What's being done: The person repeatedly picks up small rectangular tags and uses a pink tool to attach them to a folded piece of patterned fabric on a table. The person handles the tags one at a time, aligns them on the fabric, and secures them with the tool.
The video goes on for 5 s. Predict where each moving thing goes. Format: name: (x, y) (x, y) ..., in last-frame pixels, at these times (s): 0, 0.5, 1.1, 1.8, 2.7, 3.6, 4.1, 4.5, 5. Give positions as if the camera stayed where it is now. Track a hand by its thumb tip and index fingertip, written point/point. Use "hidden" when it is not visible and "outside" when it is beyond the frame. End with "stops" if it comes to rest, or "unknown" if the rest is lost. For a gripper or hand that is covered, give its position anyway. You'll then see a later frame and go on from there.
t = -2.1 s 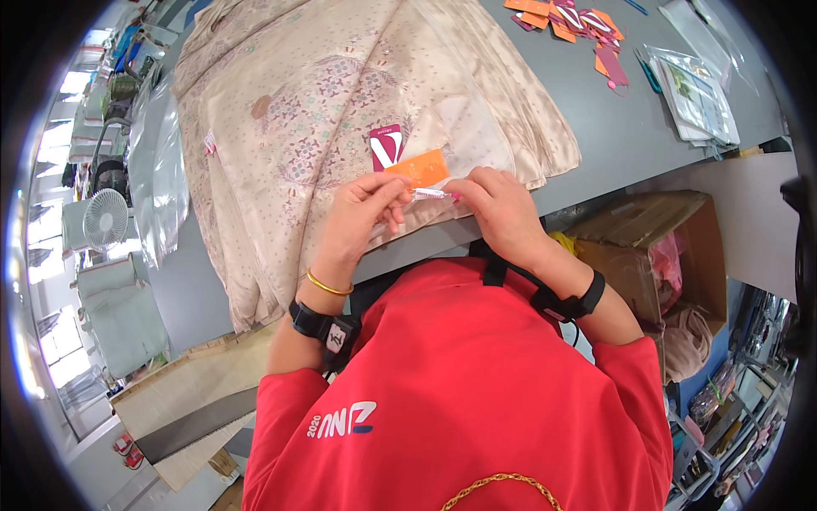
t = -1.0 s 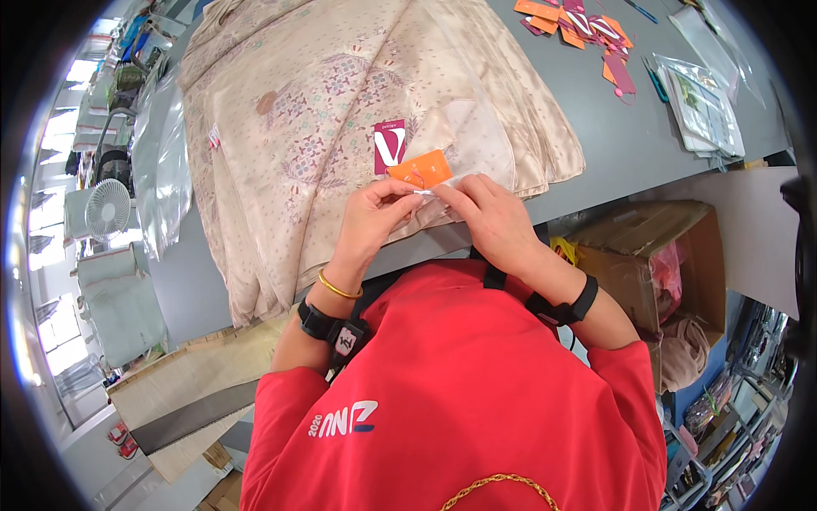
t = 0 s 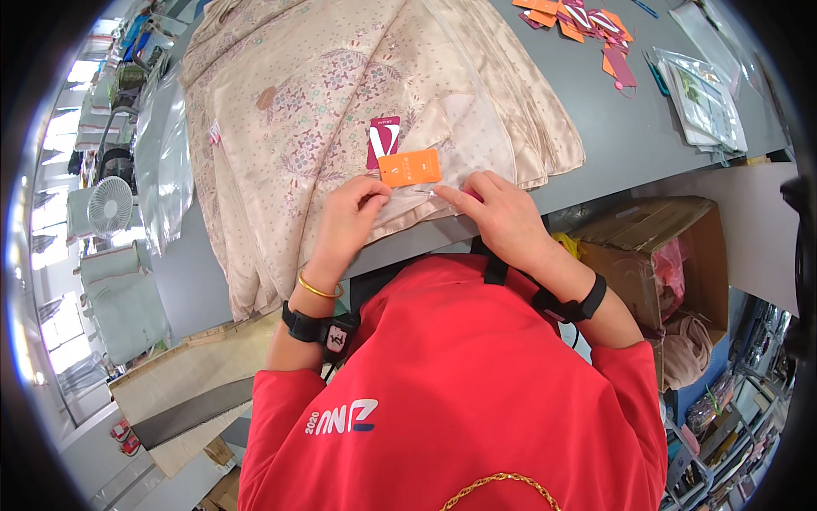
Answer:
pink hook tool: (434, 192) (470, 195) (488, 197) (525, 170) (502, 197) (492, 182) (457, 194) stops
left hand: (380, 201)/(383, 193) (412, 196)/(426, 175) (416, 207)/(430, 189) (443, 200)/(441, 199) (440, 202)/(440, 200) (409, 209)/(411, 205) (413, 199)/(422, 198) (417, 195)/(423, 195) (417, 192)/(422, 191)
right hand: (475, 212)/(439, 190) (475, 212)/(439, 190) (520, 216)/(495, 194) (516, 180)/(523, 177) (478, 205)/(484, 197) (456, 199)/(458, 201) (441, 206)/(442, 200) (439, 197)/(444, 195) (437, 195)/(440, 192)

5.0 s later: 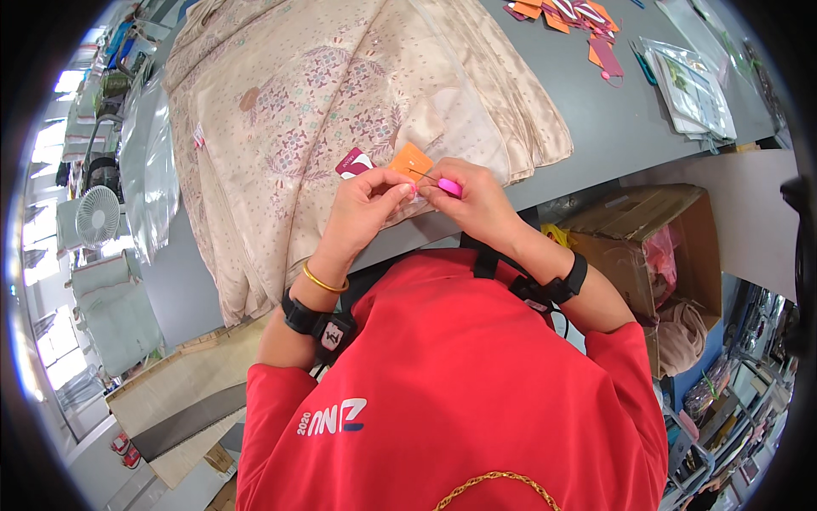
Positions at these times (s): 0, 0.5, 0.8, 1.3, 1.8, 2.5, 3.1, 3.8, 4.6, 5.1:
pink hook tool: (447, 185) (445, 179) (445, 177) (441, 177) (442, 180) (442, 135) (489, 197) (543, 182) (460, 93) (502, 92)
orange and maroon tag set: (386, 162) (388, 162) (388, 162) (385, 160) (386, 161) (380, 164) (371, 141) hidden hidden hidden
beige patterned scarf: (389, 105) (390, 104) (389, 104) (389, 103) (390, 105) (389, 106) (393, 103) (274, 108) (280, 102) (280, 102)
left hand: (404, 187)/(410, 187) (407, 184)/(413, 186) (411, 181)/(415, 184) (406, 180)/(410, 180) (406, 176)/(410, 176) (407, 187)/(408, 187) (415, 191)/(419, 159) (200, 114)/(202, 108) (378, 146)/(384, 150) (392, 166)/(390, 151)
right hand: (425, 190)/(428, 187) (423, 191)/(431, 190) (420, 188)/(431, 186) (420, 187)/(430, 188) (420, 184)/(432, 181) (433, 137)/(431, 128) (479, 191)/(472, 179) (516, 179)/(519, 168) (431, 113)/(434, 97) (456, 111)/(449, 107)

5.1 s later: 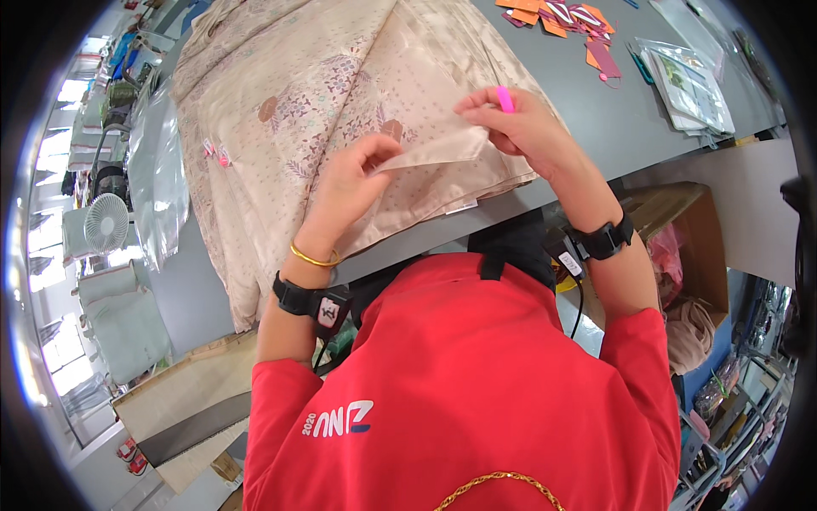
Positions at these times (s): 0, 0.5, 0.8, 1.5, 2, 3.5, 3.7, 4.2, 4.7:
pink hook tool: (504, 97) (483, 181) (476, 149) (504, 174) (478, 197) hidden hidden (446, 205) (452, 201)
orange and maroon tag set: (601, 57) (601, 57) (601, 57) (601, 57) (601, 57) (605, 63) (527, 62) (361, 134) (339, 161)
beige patterned scarf: (400, 121) (397, 125) (396, 125) (396, 125) (398, 124) (443, 139) (393, 133) (400, 120) (388, 127)
left hand: (400, 171)/(398, 157) (432, 205)/(426, 193) (433, 211)/(431, 193) (420, 207)/(420, 204) (418, 205)/(414, 205) (568, 61)/(563, 61) (482, 5)/(482, 14) (349, 168)/(356, 166) (310, 196)/(312, 186)
right hand: (461, 117)/(454, 114) (475, 187)/(474, 176) (466, 157)/(470, 155) (498, 177)/(502, 171) (482, 201)/(484, 196) (432, 230)/(414, 230) (434, 224)/(420, 222) (451, 210)/(435, 203) (457, 207)/(439, 197)

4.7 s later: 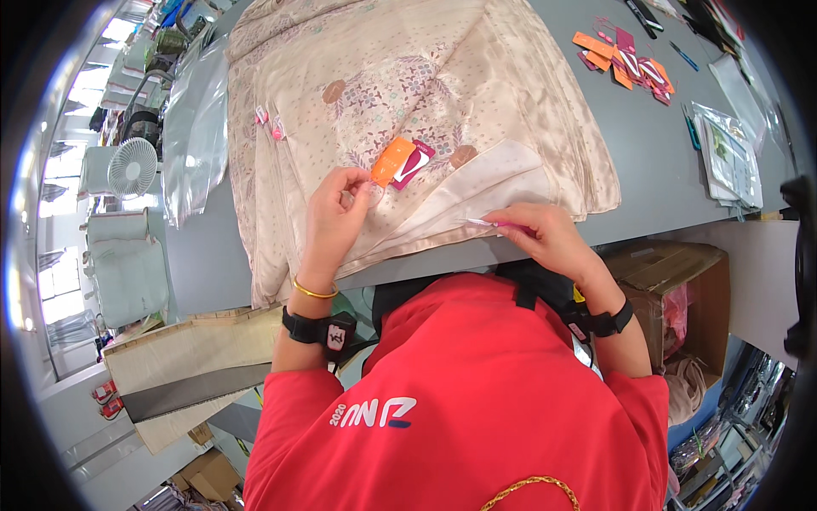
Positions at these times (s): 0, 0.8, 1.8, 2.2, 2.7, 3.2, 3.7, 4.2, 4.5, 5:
pink hook tool: (500, 225) (500, 226) (500, 226) (500, 223) (497, 218) (490, 215) (551, 228) (506, 219) (555, 208) (487, 234)
orange and maroon tag set: (401, 162) (392, 156) (437, 165) (442, 159) (438, 175) (433, 177) (434, 189) (431, 190) (419, 194) (418, 205)
left hand: (360, 189)/(364, 179) (343, 168)/(347, 171) (422, 166)/(424, 161) (396, 156)/(391, 163) (443, 213)/(457, 194) (448, 216)/(460, 196) (470, 230)/(482, 217) (480, 225)/(478, 221) (459, 226)/(460, 220) (451, 236)/(455, 235)
right hand: (504, 231)/(489, 218) (503, 231)/(488, 218) (503, 231)/(488, 217) (502, 228)/(488, 215) (499, 226)/(485, 210) (501, 225)/(484, 210) (566, 243)/(553, 226) (501, 227)/(506, 217) (527, 219)/(531, 233) (480, 244)/(469, 228)

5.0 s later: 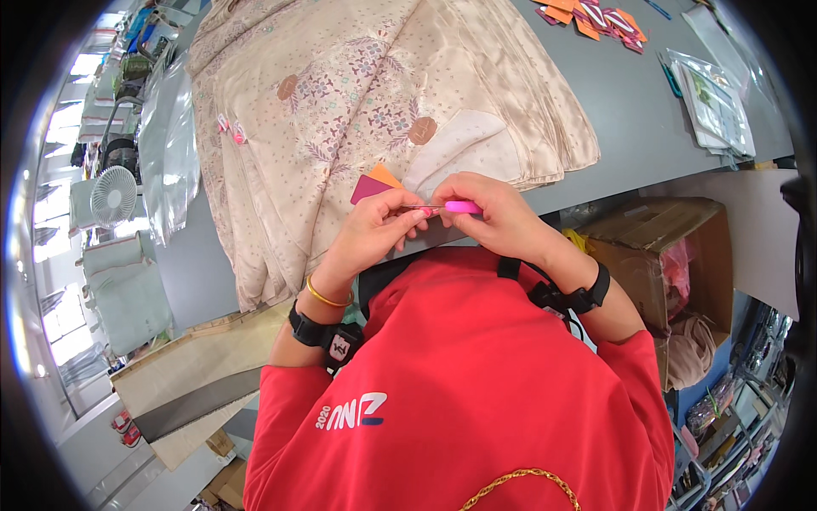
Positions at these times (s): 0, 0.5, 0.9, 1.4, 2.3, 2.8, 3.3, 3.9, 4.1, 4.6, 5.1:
pink hook tool: (457, 206) (455, 201) (453, 198) (461, 123) (512, 162) (546, 176) (518, 152) (512, 193) (510, 204) (478, 205) hidden
orange and maroon tag set: (375, 185) (378, 182) (381, 177) (384, 180) (427, 118) hidden hidden hidden hidden hidden hidden
beige patterned scarf: (417, 116) (417, 115) (416, 116) (418, 114) (402, 110) (311, 108) (310, 92) stops
left hand: (422, 213)/(427, 212) (427, 212)/(431, 214) (427, 213)/(434, 210) (434, 213)/(435, 210) (463, 181)/(464, 162) (234, 88)/(243, 93) (401, 217)/(408, 203) (441, 205)/(435, 205) (441, 205)/(435, 205) (448, 210)/(439, 209) (495, 92)/(491, 82)
right hand: (451, 218)/(438, 202) (449, 215)/(440, 201) (448, 216)/(443, 205) (443, 153)/(447, 112) (485, 169)/(485, 169) (524, 184)/(518, 160) (500, 156)/(503, 156) (511, 194)/(514, 189) (509, 208)/(512, 201) (486, 214)/(483, 203) (464, 227)/(451, 224)

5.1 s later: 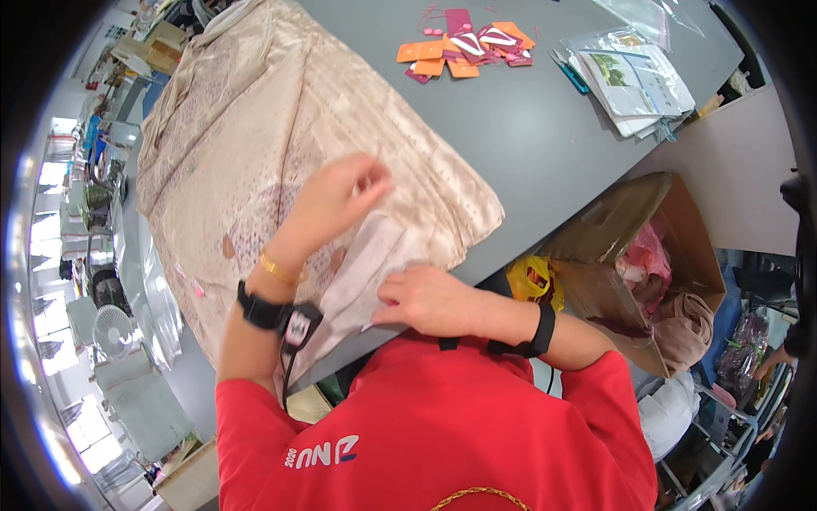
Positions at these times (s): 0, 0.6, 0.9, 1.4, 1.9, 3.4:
pink hook tool: hidden hidden hidden (387, 311) (384, 301) (401, 274)
maroon and white tag: hidden (387, 36) (301, 206) (331, 243) hidden (304, 299)
left hand: (382, 190)/(378, 178) (393, 59)/(387, 34) (299, 214)/(289, 175) (334, 245)/(327, 243) (306, 273)/(311, 271) (382, 302)/(381, 298)
right hand: (396, 322)/(385, 321) (394, 330)/(380, 332) (399, 318)/(385, 318) (402, 305)/(387, 309) (398, 301)/(379, 299) (421, 276)/(408, 266)

